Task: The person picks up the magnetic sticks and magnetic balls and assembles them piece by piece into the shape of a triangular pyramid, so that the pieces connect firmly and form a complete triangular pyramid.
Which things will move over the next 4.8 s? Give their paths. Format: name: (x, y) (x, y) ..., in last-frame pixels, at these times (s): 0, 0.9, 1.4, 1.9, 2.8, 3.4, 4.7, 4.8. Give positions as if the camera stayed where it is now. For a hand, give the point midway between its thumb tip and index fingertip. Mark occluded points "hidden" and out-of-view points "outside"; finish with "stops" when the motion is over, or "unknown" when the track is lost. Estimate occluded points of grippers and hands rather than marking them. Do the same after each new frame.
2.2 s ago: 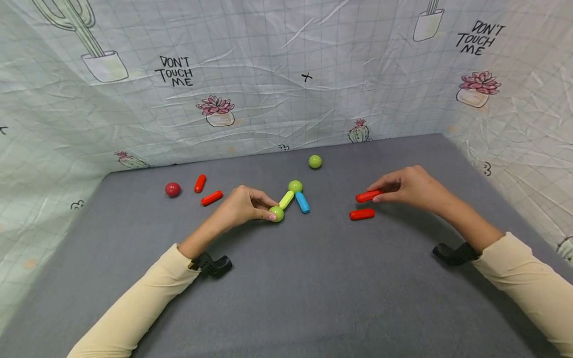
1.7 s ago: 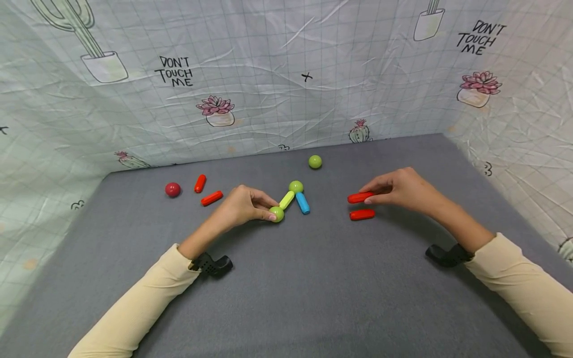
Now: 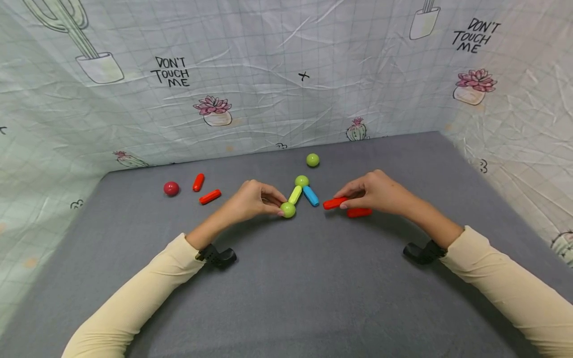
red magnetic stick: (335, 203) (331, 204) (329, 205) (328, 205) (323, 207) (321, 209) (315, 210) (315, 210)
right hand: (338, 205) (333, 205) (332, 206) (330, 206) (326, 209) (324, 210) (318, 212) (319, 212)

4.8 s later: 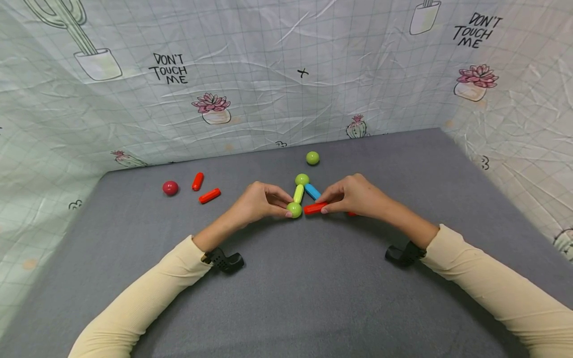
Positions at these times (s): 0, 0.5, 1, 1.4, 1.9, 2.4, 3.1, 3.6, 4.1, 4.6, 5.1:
red magnetic stick: (315, 208) (314, 209) (314, 208) (314, 208) (314, 210) (314, 210) (314, 210) (314, 212) (315, 212) (297, 212) (287, 206)
green magnetic ball: (294, 210) (294, 210) (295, 210) (294, 210) (294, 210) (295, 210) (295, 210) (294, 210) (295, 209) (287, 197) (286, 190)
green magnetic ball: (302, 180) (302, 180) (302, 180) (302, 180) (302, 180) (302, 180) (302, 180) (302, 180) (303, 180) (319, 183) (320, 199)
blue magnetic stick: (312, 191) (312, 191) (312, 191) (312, 191) (312, 191) (312, 191) (312, 191) (312, 191) (312, 191) (317, 199) (309, 213)
left hand: (290, 210) (291, 210) (291, 210) (291, 210) (291, 210) (291, 209) (291, 210) (292, 210) (292, 209) (284, 196) (286, 188)
right hand: (319, 210) (317, 210) (316, 210) (315, 209) (316, 211) (317, 212) (315, 212) (320, 184) (302, 179) (314, 185) (316, 202)

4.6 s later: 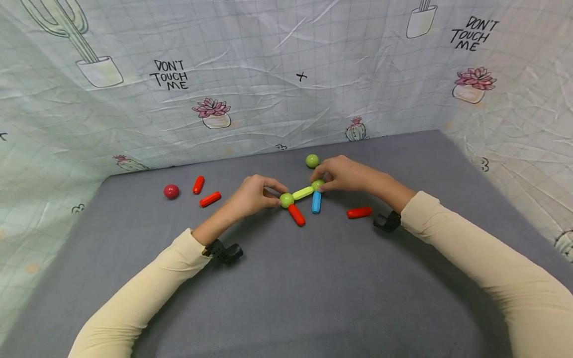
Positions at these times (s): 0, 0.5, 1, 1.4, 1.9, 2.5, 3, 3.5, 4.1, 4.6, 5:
red magnetic stick: (296, 215) (286, 210) stops
green magnetic ball: (318, 186) (319, 202) stops
blue magnetic stick: (316, 202) (308, 216) stops
red magnetic ball: (171, 191) (171, 191) (171, 191) (171, 191) (171, 192) (171, 192) (174, 194) (222, 197) (269, 217) (279, 222) (288, 224)
left hand: (283, 199) (286, 191) (285, 189) (275, 182) (202, 177) (175, 190) (174, 194) (220, 199) (268, 218) (279, 224) (288, 225)
right hand: (314, 188) (315, 204) stops

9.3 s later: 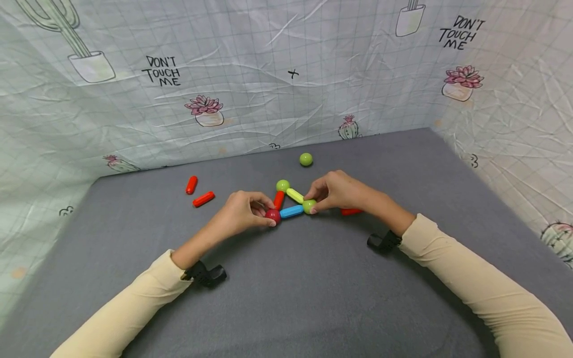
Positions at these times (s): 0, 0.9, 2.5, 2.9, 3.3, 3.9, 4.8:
red magnetic stick: (203, 199) (203, 199) (211, 197) (217, 195) (231, 188) (260, 181) (272, 179)
left hand: (272, 218) (227, 199) (209, 197) (215, 195) (230, 190) (258, 182) (270, 180)

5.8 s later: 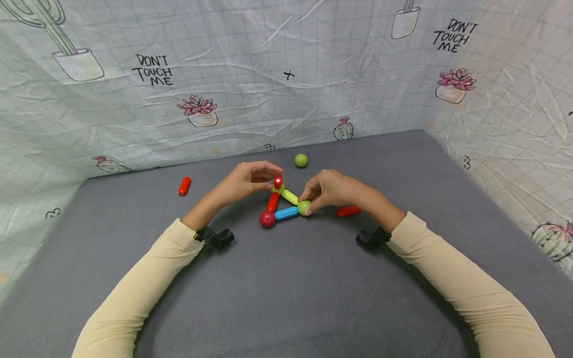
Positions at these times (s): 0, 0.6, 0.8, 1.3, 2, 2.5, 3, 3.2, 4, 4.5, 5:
red magnetic stick: (273, 203) (271, 210) (271, 213) (274, 220) stops
green magnetic ball: (278, 188) (271, 194) (269, 197) (265, 205) stops
red magnetic ball: (268, 220) (271, 227) (274, 231) (283, 236) stops
red magnetic stick: (278, 182) (272, 191) (271, 194) (271, 201) stops
red magnetic stick: (348, 211) (348, 211) (348, 211) (348, 211) (348, 211) (348, 211) (347, 211) (346, 211) (343, 210) (332, 205) (328, 205)
left hand: (276, 181) (270, 194) (268, 198) (266, 205) stops
right hand: (302, 210) (301, 210) (302, 209) (301, 206) (301, 207) (329, 207) (344, 213) (345, 213) (341, 212) (331, 207) (327, 208)

